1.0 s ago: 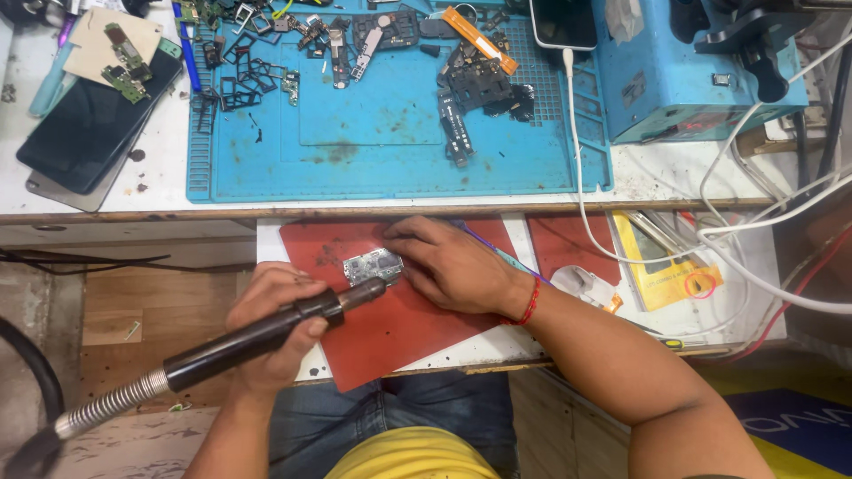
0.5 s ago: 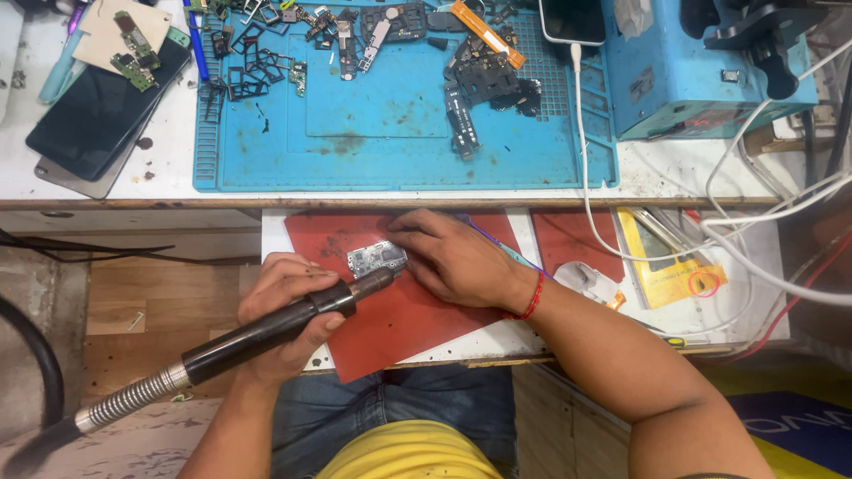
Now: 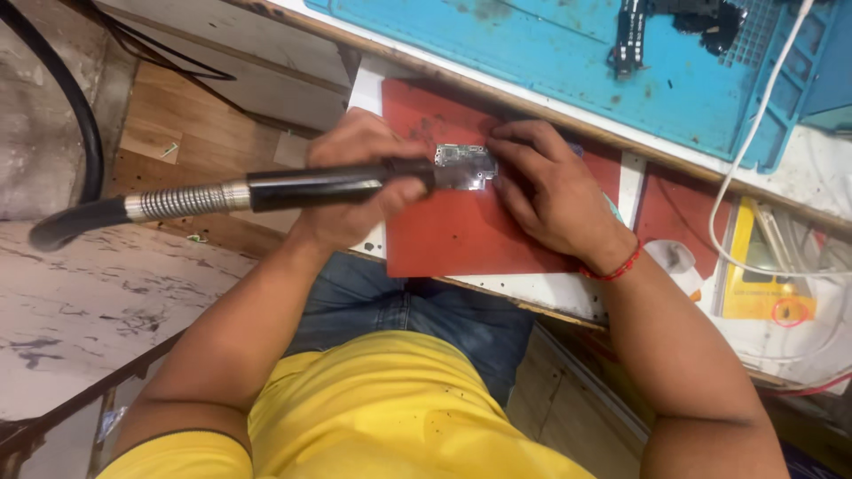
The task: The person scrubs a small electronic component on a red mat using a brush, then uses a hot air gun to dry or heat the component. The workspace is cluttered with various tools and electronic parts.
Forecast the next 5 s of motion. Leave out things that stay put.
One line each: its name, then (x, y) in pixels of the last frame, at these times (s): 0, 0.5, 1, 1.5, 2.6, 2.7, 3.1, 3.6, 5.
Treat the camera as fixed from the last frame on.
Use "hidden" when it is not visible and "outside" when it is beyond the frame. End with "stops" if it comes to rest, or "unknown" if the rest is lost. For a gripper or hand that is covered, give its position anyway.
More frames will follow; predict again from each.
black hot air gun: (313, 188) (294, 168) (308, 173) (307, 185) (294, 167) (302, 179) (317, 180) (321, 183) (311, 181)

